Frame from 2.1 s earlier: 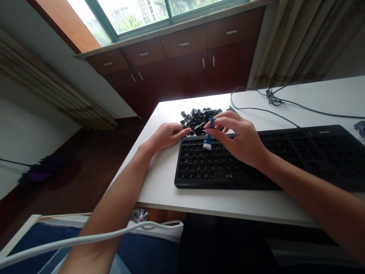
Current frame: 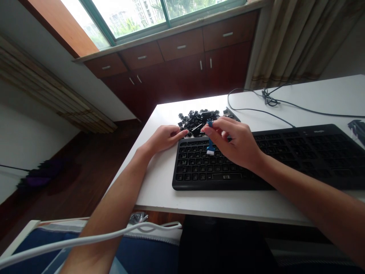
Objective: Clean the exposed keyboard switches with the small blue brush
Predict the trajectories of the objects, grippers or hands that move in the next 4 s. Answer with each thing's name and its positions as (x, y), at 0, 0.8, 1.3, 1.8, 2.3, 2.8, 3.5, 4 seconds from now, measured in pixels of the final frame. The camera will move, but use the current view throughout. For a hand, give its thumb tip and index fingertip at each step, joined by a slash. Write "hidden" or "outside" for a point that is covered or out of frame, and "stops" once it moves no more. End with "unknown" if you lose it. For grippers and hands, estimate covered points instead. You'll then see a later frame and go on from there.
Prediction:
right hand: (207, 131)/(208, 136) (202, 142)/(203, 147) (204, 138)/(207, 145) (205, 137)/(205, 142) (206, 134)/(205, 139) (209, 128)/(208, 133) (206, 132)/(210, 139) (206, 132)/(211, 142)

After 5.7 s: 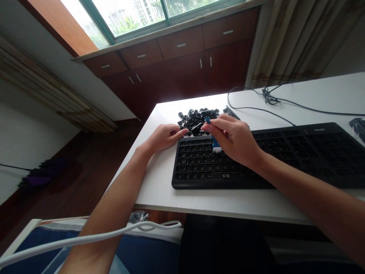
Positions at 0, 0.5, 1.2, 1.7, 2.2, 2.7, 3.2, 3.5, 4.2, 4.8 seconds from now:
small blue brush with white bristles: (213, 138) (211, 138) (214, 142) (212, 122) (215, 137) (220, 139) (210, 140) (205, 127) (206, 144) (220, 146)
right hand: (206, 129)/(205, 133) (206, 130)/(204, 136) (208, 126)/(209, 138) (210, 126)/(204, 126) (207, 128)/(207, 134) (212, 120)/(214, 133) (206, 127)/(204, 136) (204, 125)/(200, 127) (208, 143)/(207, 145) (222, 144)/(218, 146)

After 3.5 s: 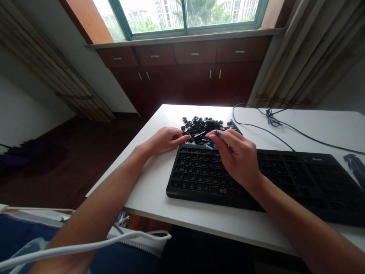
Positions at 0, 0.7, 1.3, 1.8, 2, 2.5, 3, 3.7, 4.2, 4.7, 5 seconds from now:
small blue brush with white bristles: (213, 140) (212, 157) (225, 162) (226, 164) (225, 163) (223, 159) (220, 164) (219, 162) (218, 159) stops
right hand: (213, 138)/(208, 138) (213, 157)/(213, 159) (228, 160)/(224, 161) (229, 163)/(224, 162) (230, 162)/(222, 162) (225, 163)/(221, 162) (221, 163)/(215, 161) (220, 161)/(214, 157) (218, 156)/(213, 153) (216, 154)/(213, 155) (216, 153)/(213, 156)

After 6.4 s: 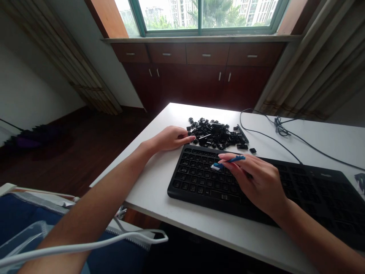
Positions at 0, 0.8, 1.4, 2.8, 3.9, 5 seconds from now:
small blue brush with white bristles: (226, 162) (222, 168) (226, 168) (228, 165) (227, 164) (224, 165)
right hand: (229, 166)/(220, 161) (224, 173)/(214, 167) (226, 174)/(218, 167) (229, 168)/(219, 160) (228, 165)/(221, 157) (223, 164)/(218, 160)

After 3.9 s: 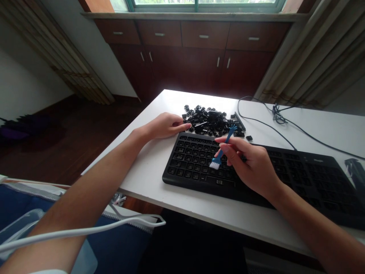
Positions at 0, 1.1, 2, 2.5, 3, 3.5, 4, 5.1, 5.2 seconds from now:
small blue brush with white bristles: (222, 149) (219, 151) (219, 151) (219, 151) (218, 153) (217, 156) stops
right hand: (224, 150)/(217, 142) (219, 150)/(213, 146) (218, 150)/(215, 148) (219, 149)/(216, 147) (217, 153)/(214, 148) (218, 158)/(213, 155) (219, 162)/(212, 158) (218, 161)/(214, 155) (218, 161)/(215, 155)

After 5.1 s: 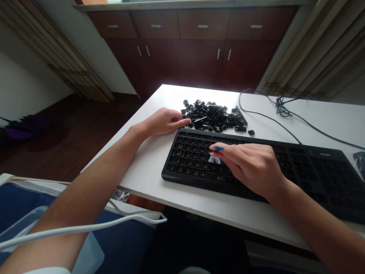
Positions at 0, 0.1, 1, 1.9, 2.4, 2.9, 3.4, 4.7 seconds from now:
small blue brush with white bristles: (217, 153) (217, 153) (219, 151) (217, 154) (217, 154) (219, 152) (223, 148) (236, 136)
right hand: (218, 156)/(214, 150) (218, 157)/(214, 151) (218, 154)/(224, 154) (219, 157)/(214, 153) (219, 156)/(214, 153) (219, 156)/(214, 153) (222, 152)/(217, 149) (234, 142)/(228, 134)

